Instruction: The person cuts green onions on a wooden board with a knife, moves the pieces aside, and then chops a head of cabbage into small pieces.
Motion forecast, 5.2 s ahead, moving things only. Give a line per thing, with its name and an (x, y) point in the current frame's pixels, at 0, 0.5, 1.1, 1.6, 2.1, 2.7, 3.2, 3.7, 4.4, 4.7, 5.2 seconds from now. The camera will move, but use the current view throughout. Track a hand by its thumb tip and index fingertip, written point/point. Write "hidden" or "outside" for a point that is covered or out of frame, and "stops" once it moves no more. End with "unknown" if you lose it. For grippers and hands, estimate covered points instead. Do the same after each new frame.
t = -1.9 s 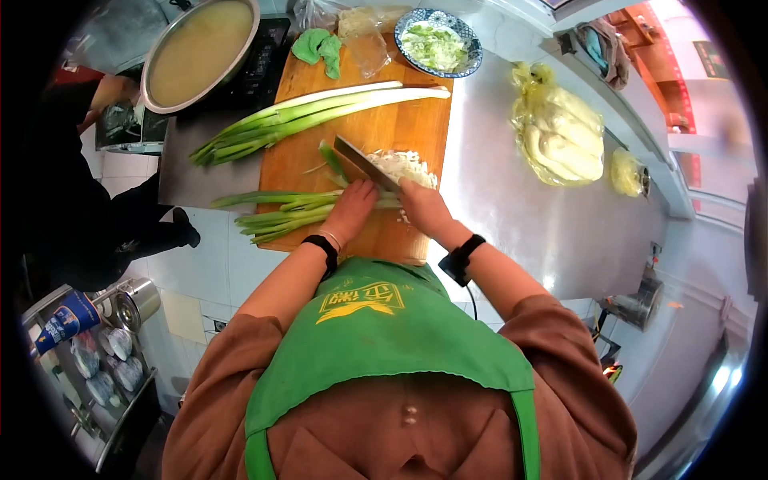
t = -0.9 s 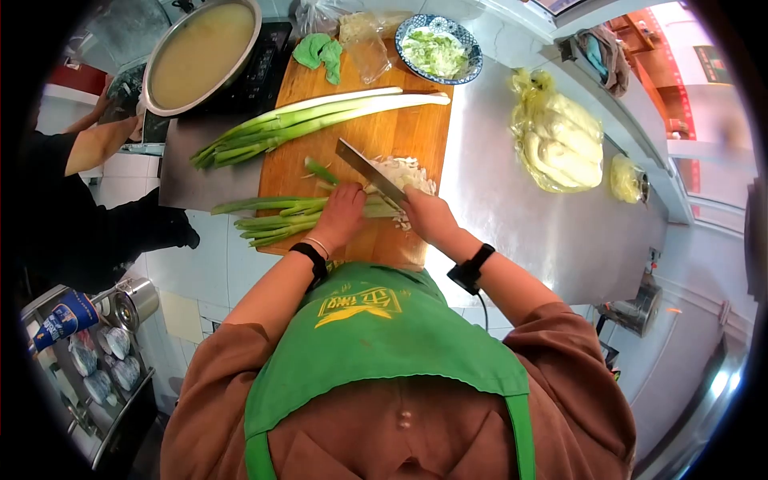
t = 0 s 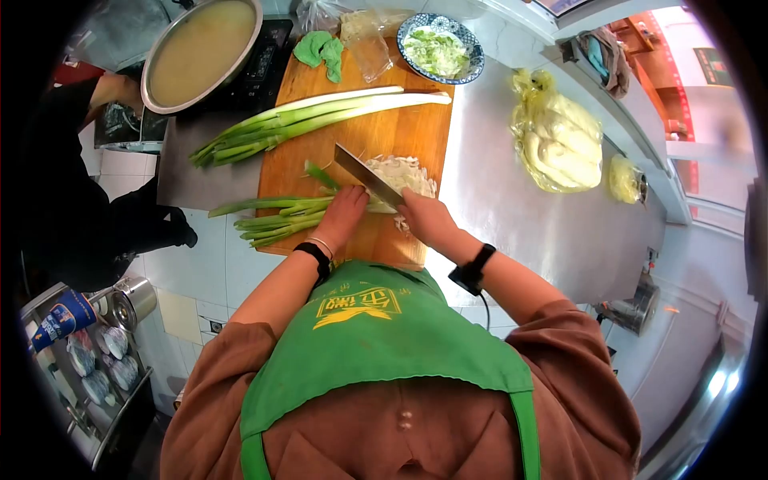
kitchen cleaver: (368, 176) (366, 173) (370, 192) (357, 183) (370, 192) (355, 182) (346, 175) (345, 173) (353, 189) (349, 172) (349, 178)
left hand: (361, 207)/(364, 195) (361, 212)/(365, 196) (357, 211)/(361, 197) (357, 210)/(360, 197) (361, 213)/(361, 191) (362, 213)/(361, 196) (358, 216)/(358, 199) (350, 215)/(353, 198) (351, 214)/(353, 198) (345, 218)/(344, 199) (349, 215)/(352, 202)
right hand: (408, 205)/(408, 200) (402, 202)/(405, 196) (401, 218)/(405, 213) (389, 210)/(394, 204) (411, 220)/(410, 214) (388, 208)/(394, 203) (383, 203)/(385, 198) (385, 202)/(384, 198) (386, 216)/(389, 213) (384, 201)/(387, 197) (387, 205)/(386, 200)

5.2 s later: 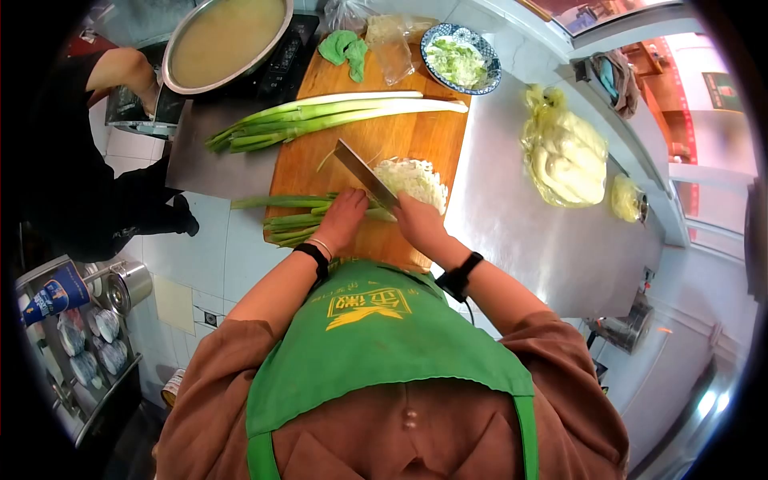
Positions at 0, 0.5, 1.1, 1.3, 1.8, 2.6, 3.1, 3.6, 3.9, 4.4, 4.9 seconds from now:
kitchen cleaver: (366, 175) (371, 177) (371, 192) (363, 190) (361, 185) (387, 213) (389, 177) (399, 203) (391, 192) (395, 200) (397, 205)
bunch of green onions: (312, 217) (319, 220) (317, 222) (316, 223) (316, 222) (315, 226) (330, 220) stops
pile of sliced green onions: (410, 182) (410, 182) (410, 182) (410, 182) (410, 182) (406, 190) (400, 160) (403, 166) stops
left hand: (361, 213)/(366, 200) (369, 217)/(372, 204) (367, 220)/(369, 208) (368, 222)/(369, 210) (366, 221)/(367, 209) (364, 236)/(370, 221) (383, 228)/(390, 214) stops
right hand: (401, 204)/(401, 200) (401, 209)/(408, 206) (404, 219)/(409, 214) (393, 217)/(399, 213) (395, 214)/(398, 211) (414, 240)/(417, 232) (433, 188)/(432, 180) (436, 236)/(440, 230) (424, 214)/(428, 209) (431, 229)/(433, 221) (434, 233)/(434, 226)

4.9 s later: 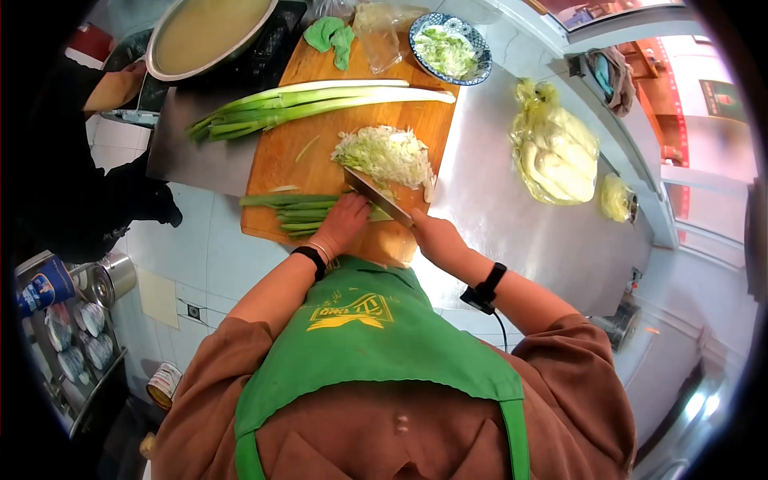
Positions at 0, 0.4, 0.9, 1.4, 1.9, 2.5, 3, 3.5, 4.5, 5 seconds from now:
kitchen cleaver: (378, 197) (361, 186) (363, 187) (357, 181) (363, 183) (383, 183) (368, 197) (361, 191) (350, 190) (348, 187)
left hand: (367, 217)/(370, 205) (361, 219)/(363, 204) (367, 216)/(369, 203) (366, 215)/(368, 201) (365, 216)/(370, 203) (361, 208)/(364, 199) (362, 218)/(365, 205) (362, 219)/(365, 206) (354, 223)/(357, 208) (352, 222)/(355, 207)
right hand: (416, 226)/(416, 220) (398, 213)/(401, 206) (405, 214)/(401, 204) (395, 208)/(396, 200) (396, 209)/(401, 202) (416, 216)/(422, 210) (410, 230)/(408, 222) (397, 221)/(399, 216) (387, 220)/(390, 214) (381, 215)/(386, 208)

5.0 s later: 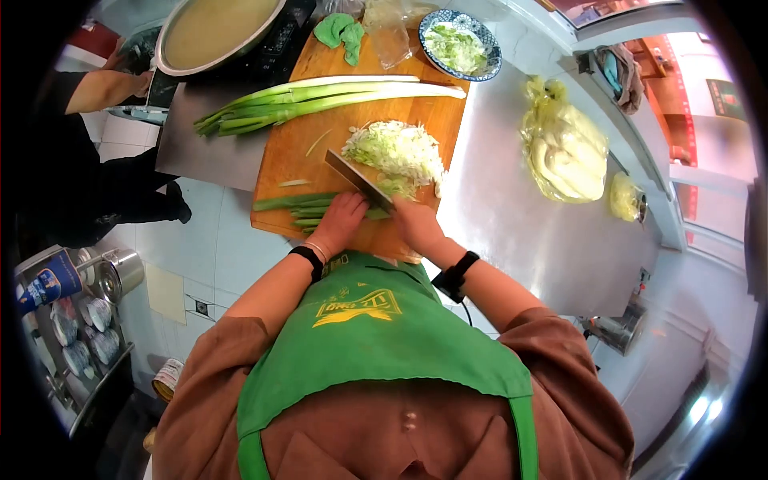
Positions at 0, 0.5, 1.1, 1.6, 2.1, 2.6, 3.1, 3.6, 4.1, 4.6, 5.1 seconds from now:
kitchen cleaver: (359, 181) (384, 183) (371, 174) (372, 171) (369, 174) (374, 174) (372, 180) (369, 183) (354, 168) (367, 180) (360, 169)
bunch of green onions: (316, 210) (331, 201) (330, 200) (328, 199) (325, 201) (326, 201) (321, 200) (321, 201) (320, 200) (329, 197) (329, 198)
left hand: (362, 217)/(365, 202) (378, 209)/(382, 193) (377, 208)/(379, 194) (375, 209)/(377, 192) (370, 212)/(372, 197) (371, 208)/(373, 194) (364, 213)/(365, 194) stops
right hand: (392, 210)/(397, 203) (422, 217)/(425, 210) (408, 203)/(409, 198) (409, 201)/(411, 194) (408, 206)/(407, 200) (405, 204)/(411, 198) (404, 212)/(410, 206) (398, 215)/(404, 209) (386, 201)/(392, 195) (400, 213)/(404, 206) (392, 201)/(399, 196)

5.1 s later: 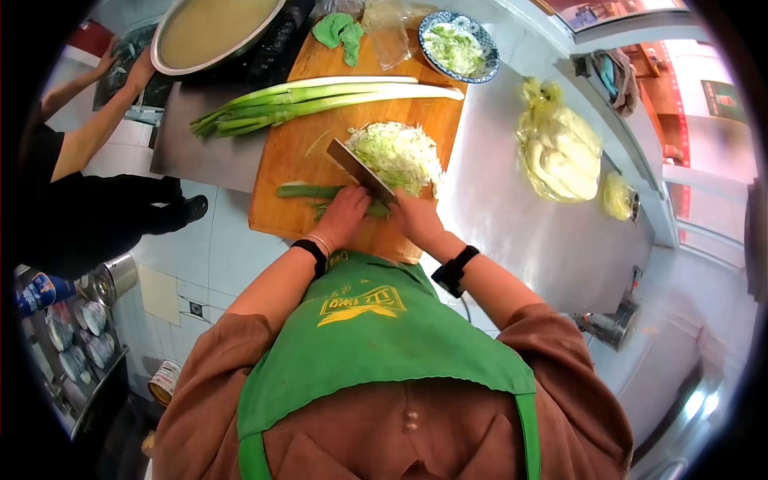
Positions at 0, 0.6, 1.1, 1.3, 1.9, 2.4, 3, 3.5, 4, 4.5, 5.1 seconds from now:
kitchen cleaver: (360, 170) (361, 176) (350, 169) (363, 182) (350, 169) (358, 163) (360, 178) (358, 185) (357, 192) (340, 178) (380, 214)
bunch of green onions: (328, 199) (326, 204) (326, 208) (327, 208) (324, 209) (327, 207) (326, 207) (326, 207) (321, 206) (318, 206) (318, 215)
left hand: (367, 217)/(369, 198) (360, 216)/(362, 197) (360, 213)/(365, 197) (359, 214)/(364, 200) (359, 212)/(362, 198) (364, 214)/(366, 201) (361, 215)/(363, 205) (359, 215)/(364, 204) (353, 217)/(355, 207) (353, 216)/(354, 208) (349, 228)/(351, 220)
right hand: (392, 202)/(398, 197) (391, 206)/(395, 198) (384, 200)/(388, 194) (397, 214)/(402, 207) (382, 201)/(387, 194) (389, 195)/(394, 189) (393, 207)/(398, 201) (388, 217)/(392, 210) (387, 221)/(392, 215) (372, 210)/(377, 205) (419, 241)/(418, 232)

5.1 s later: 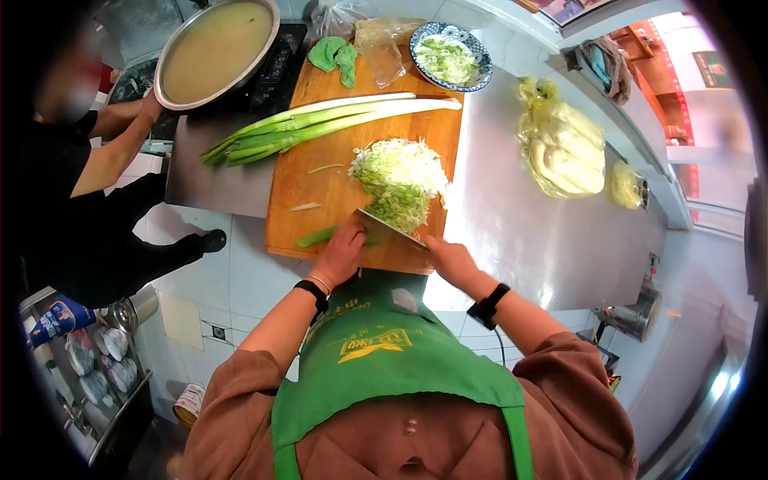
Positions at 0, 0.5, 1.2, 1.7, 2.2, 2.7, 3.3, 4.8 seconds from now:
kitchen cleaver: (391, 229) (395, 197) (384, 194) (388, 213) (383, 204) (391, 215) (386, 205) (381, 215)
bunch of green onions: (331, 235) (368, 226) (365, 229) (363, 230) (366, 235) (364, 236) (365, 226) (359, 230)
left hand: (362, 245)/(364, 237) (389, 232)/(389, 219) (385, 235)/(390, 223) (382, 238)/(388, 225) (388, 241)/(392, 232) (386, 242)/(391, 233) (389, 237)/(395, 229) (385, 240)/(390, 234)
right hand: (431, 252)/(430, 244) (440, 228)/(437, 214) (424, 222)/(422, 215) (424, 235)/(426, 228) (424, 228)/(427, 221) (424, 237)/(426, 229) (427, 230)/(428, 223) (424, 241)/(421, 232)

